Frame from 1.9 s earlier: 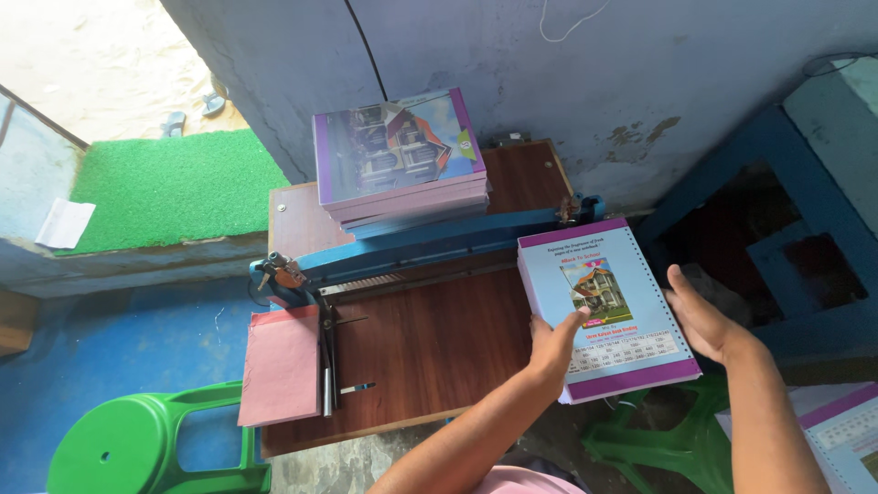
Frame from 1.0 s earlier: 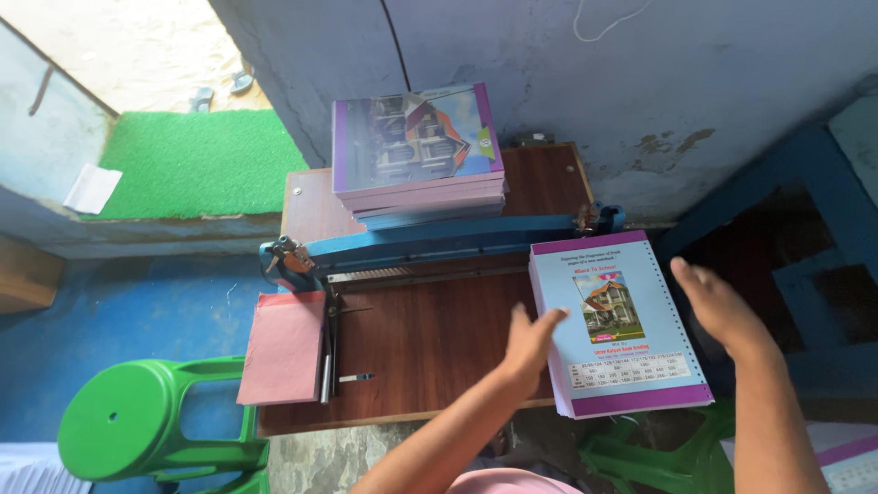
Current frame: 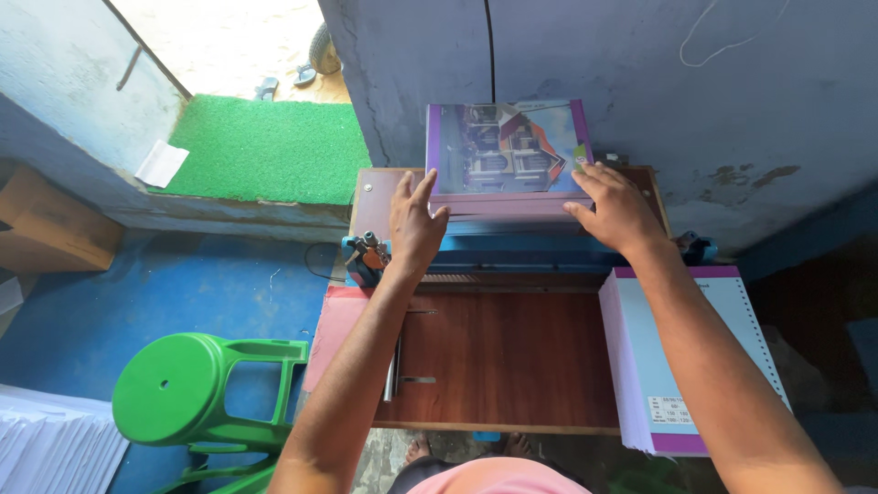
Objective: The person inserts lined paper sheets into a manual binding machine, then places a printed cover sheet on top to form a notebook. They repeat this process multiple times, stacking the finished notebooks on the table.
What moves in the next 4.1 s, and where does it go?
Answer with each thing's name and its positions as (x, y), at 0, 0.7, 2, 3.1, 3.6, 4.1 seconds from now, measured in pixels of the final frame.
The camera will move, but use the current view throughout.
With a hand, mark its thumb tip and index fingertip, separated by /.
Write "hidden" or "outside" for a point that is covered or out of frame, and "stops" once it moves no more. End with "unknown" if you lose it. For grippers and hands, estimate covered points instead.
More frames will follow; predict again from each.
sheaf of lined paper with purple house-print cover: (508, 148) (510, 150) (507, 146) (521, 180) (522, 274) (511, 323)
left hand: (446, 209)/(430, 168) (443, 198)/(437, 175) (455, 197)/(438, 172) (462, 181)/(479, 170) (452, 258)/(466, 251) (465, 315)/(459, 308)
right hand: (565, 206)/(576, 169) (574, 197)/(577, 181) (562, 182)/(565, 184) (599, 193)/(598, 178) (584, 284)/(585, 274) (570, 331)/(570, 327)

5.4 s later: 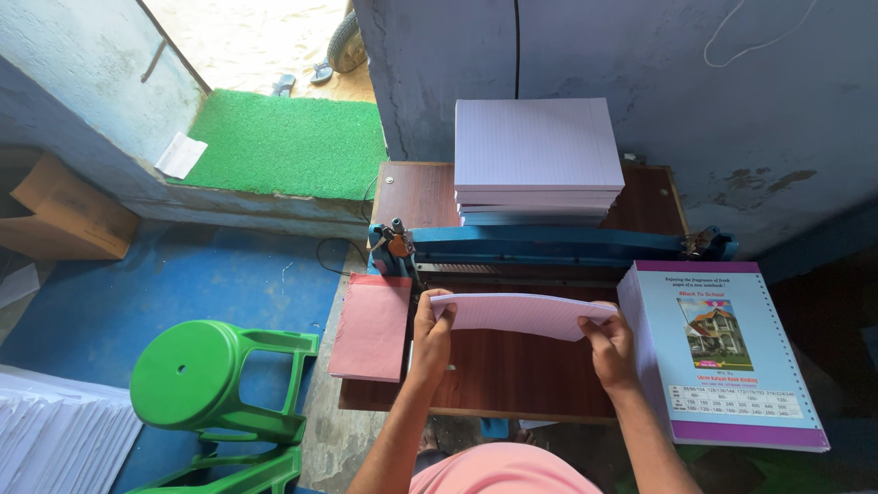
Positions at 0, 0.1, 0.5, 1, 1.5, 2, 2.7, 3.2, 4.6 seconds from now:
sheaf of lined paper with purple house-print cover: (520, 313) (520, 313) (518, 314) (521, 314) (520, 321) (521, 305) (510, 328) (509, 324) (494, 315)
left hand: (451, 305)/(452, 297) (450, 303)/(453, 297) (448, 306)/(450, 296) (447, 306)/(451, 302) (447, 312)/(449, 308) (440, 325)/(449, 315) (438, 363)/(454, 350) (433, 352)/(451, 338) (471, 352)/(477, 356)
right hand: (583, 319)/(582, 311) (583, 319)/(583, 312) (587, 325)/(582, 312) (602, 327)/(597, 321) (626, 326)/(598, 322) (609, 330)/(603, 325) (581, 357)/(583, 347) (574, 351)/(573, 343) (563, 334)/(561, 323)

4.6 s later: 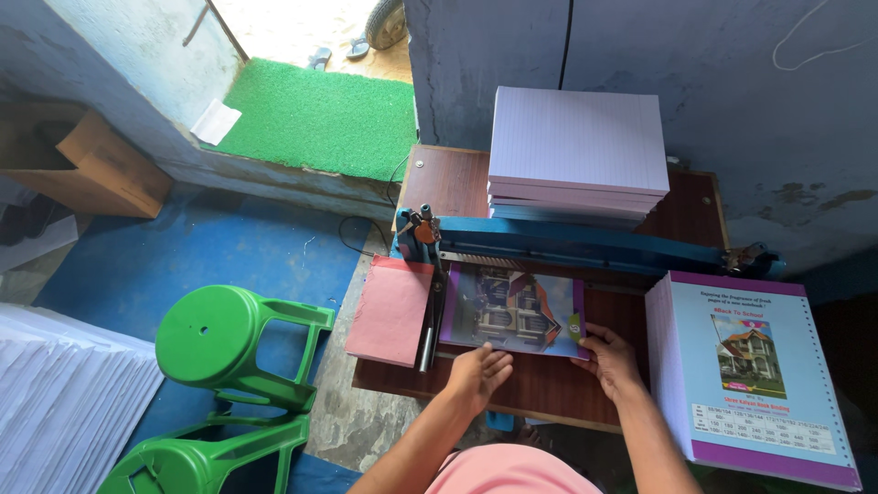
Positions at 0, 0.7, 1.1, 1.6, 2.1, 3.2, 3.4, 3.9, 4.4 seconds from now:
right hand: (582, 337)/(581, 326) (561, 324)/(571, 316) (568, 325)/(567, 310) (585, 325)/(581, 310) stops

